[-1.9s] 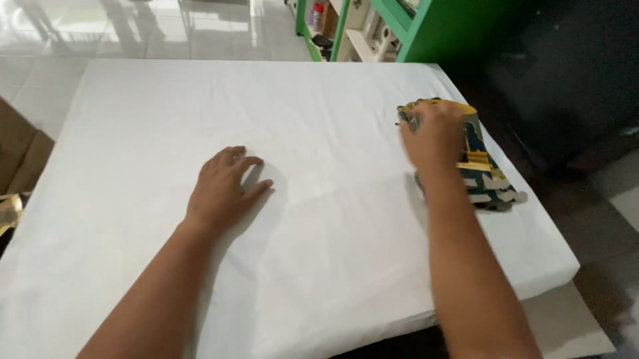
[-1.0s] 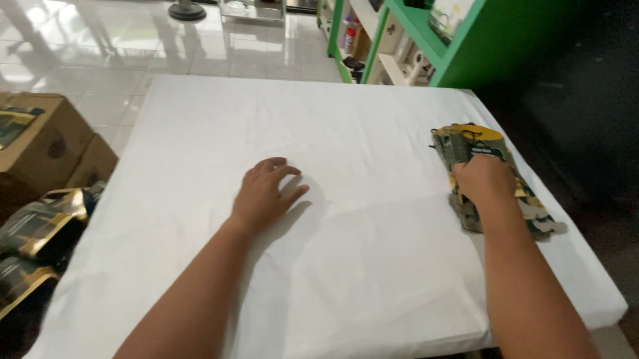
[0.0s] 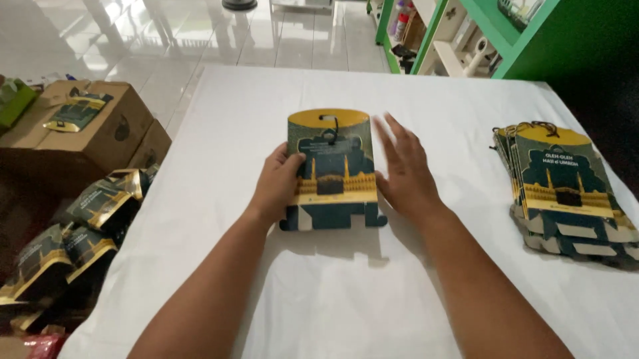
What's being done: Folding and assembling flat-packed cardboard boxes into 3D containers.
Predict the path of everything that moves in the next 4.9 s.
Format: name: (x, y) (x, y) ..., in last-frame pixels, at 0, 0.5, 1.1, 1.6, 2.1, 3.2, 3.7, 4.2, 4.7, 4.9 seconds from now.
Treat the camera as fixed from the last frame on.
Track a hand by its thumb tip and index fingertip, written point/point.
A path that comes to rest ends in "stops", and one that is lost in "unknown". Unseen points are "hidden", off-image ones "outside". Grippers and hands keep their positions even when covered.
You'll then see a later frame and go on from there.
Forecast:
green and gold cardboard gift box with cord handle: (332, 170) (340, 156) (353, 164) (348, 161) (351, 163) (350, 155) (346, 160) (353, 165) (351, 172) (351, 173)
left hand: (307, 158)/(317, 149) (324, 156)/(310, 131) (330, 172)/(322, 159) (328, 167)/(321, 155) (329, 172)/(323, 160) (337, 163)/(324, 140) (362, 193)/(320, 117) (364, 191)/(315, 117) (327, 170)/(324, 156) (324, 171)/(321, 155)
right hand: (376, 172)/(374, 121) (357, 162)/(352, 157) (396, 143)/(396, 118) (390, 143)/(400, 150) (408, 142)/(397, 149) (366, 161)/(367, 135) (362, 180)/(374, 124) (369, 170)/(369, 140) (383, 168)/(380, 155) (381, 168)/(379, 154)

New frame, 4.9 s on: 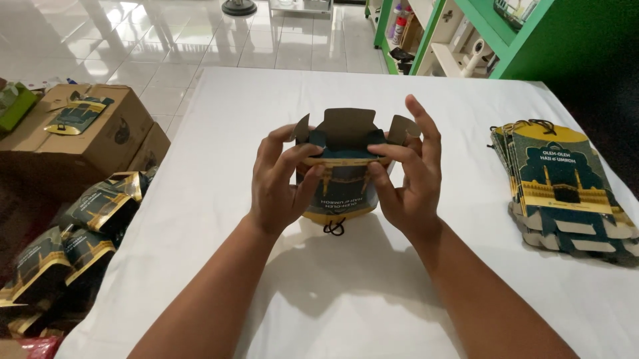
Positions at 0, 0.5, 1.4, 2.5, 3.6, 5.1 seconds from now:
green and gold cardboard gift box with cord handle: (345, 170) (339, 160) (322, 170) (347, 159) (332, 139) (358, 158)
left hand: (319, 168)/(316, 153) (315, 150)/(321, 145) (297, 150)/(322, 137) (363, 247)/(364, 167) (332, 182)/(340, 167) (332, 173)/(338, 156)
right hand: (376, 164)/(373, 151) (370, 175)/(368, 151) (347, 205)/(338, 191) (327, 204)/(351, 171) (347, 175)/(340, 164) (365, 156)/(367, 162)

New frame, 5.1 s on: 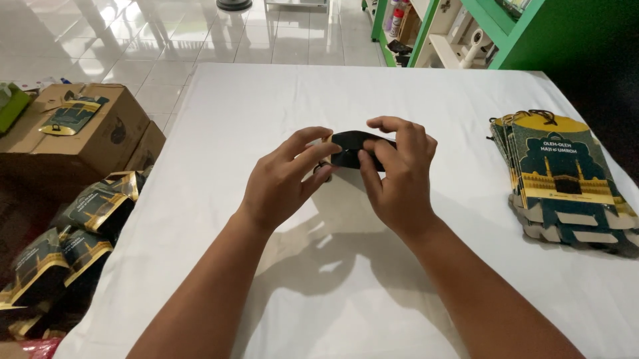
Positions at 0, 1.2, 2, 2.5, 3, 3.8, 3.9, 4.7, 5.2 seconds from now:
green and gold cardboard gift box with cord handle: (354, 152) (333, 146) (335, 153) (334, 154) (321, 147) (332, 146) (336, 145) (356, 169) (350, 160)
left hand: (329, 168)/(335, 150) (303, 148)/(327, 124) (336, 178)/(333, 150) (345, 185)/(342, 159) (331, 165)/(329, 156) (321, 147)/(293, 116) (316, 143)/(301, 120) (365, 219)/(354, 161) (362, 205)/(341, 156)
right hand: (362, 150)/(364, 156) (382, 165)/(342, 133) (357, 158)/(360, 156) (353, 157)/(352, 156) (338, 176)/(339, 146) (350, 174)/(359, 133) (357, 180)/(348, 139) (370, 170)/(361, 126) (360, 172)/(370, 110)

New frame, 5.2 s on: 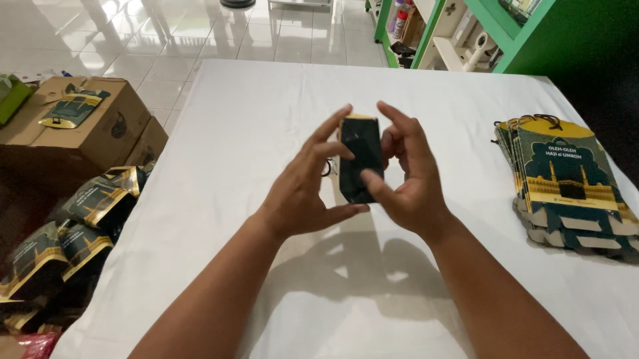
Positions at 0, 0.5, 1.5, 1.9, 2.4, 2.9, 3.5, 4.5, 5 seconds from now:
green and gold cardboard gift box with cord handle: (359, 160) (363, 164) (350, 155) (345, 144) (354, 162) (350, 156) (350, 149) (353, 144) (351, 157)
left hand: (370, 205)/(351, 155) (370, 208)/(345, 161) (364, 185)/(332, 148) (350, 166)/(321, 110) (361, 186)/(338, 145) (354, 177)/(328, 136) (338, 162)/(327, 135) (342, 169)/(311, 115) (355, 196)/(333, 115)
right hand: (369, 172)/(381, 109) (373, 159)/(379, 142) (335, 204)/(375, 117) (364, 164)/(381, 122) (369, 182)/(375, 145) (355, 175)/(372, 143) (367, 166)/(365, 150) (358, 169)/(363, 151) (412, 208)/(423, 104)

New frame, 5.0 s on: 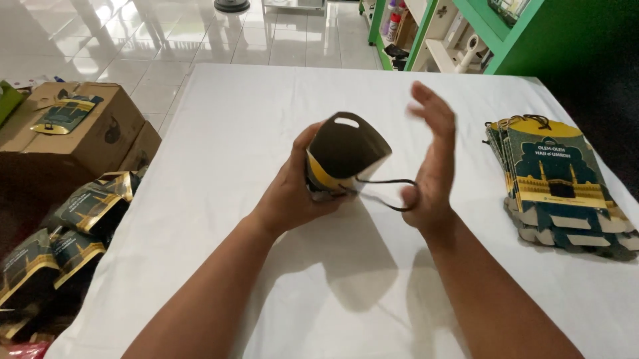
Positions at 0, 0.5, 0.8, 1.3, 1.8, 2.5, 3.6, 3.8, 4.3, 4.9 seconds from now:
green and gold cardboard gift box with cord handle: (341, 160) (337, 162) (338, 163) (337, 163) (333, 162) (336, 160) (335, 157) (333, 151) (330, 168) (339, 153)
left hand: (347, 198)/(323, 118) (344, 198)/(321, 129) (344, 199)/(321, 131) (346, 198)/(323, 130) (344, 198)/(319, 129) (322, 161)/(325, 139) (313, 147)/(285, 131) (343, 178)/(315, 136) (313, 151)/(316, 131) (320, 159)/(318, 137)
right hand: (400, 209)/(411, 106) (357, 180)/(353, 193) (354, 198)/(352, 198) (457, 101)/(463, 96) (362, 129)/(358, 140) (351, 162)/(353, 126) (365, 163)/(383, 118) (350, 172)/(369, 126) (352, 168)/(345, 139) (358, 157)/(358, 127)

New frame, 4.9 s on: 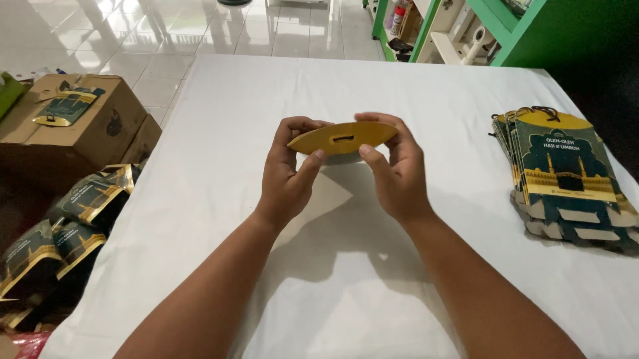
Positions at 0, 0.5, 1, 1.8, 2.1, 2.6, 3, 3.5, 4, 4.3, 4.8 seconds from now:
green and gold cardboard gift box with cord handle: (342, 143) (344, 157) (342, 162) (339, 161) (345, 161) (339, 141) (339, 137) (331, 149) (326, 138) (137, 120) outside
left hand: (324, 149)/(322, 127) (326, 142)/(321, 146) (339, 151)/(322, 148) (343, 178)/(336, 151) (348, 179)/(341, 151) (319, 156)/(295, 114) (327, 155)/(316, 129) (327, 143)/(333, 137) (331, 182)/(310, 154) (133, 149)/(118, 149) outside
right hand: (362, 148)/(363, 117) (356, 147)/(356, 142) (356, 145)/(350, 148) (346, 155)/(347, 157) (362, 168)/(358, 163) (369, 149)/(391, 99) (351, 152)/(353, 133) (358, 147)/(364, 117) (357, 137)/(348, 148) (354, 148)/(341, 157) (347, 158)/(337, 171)

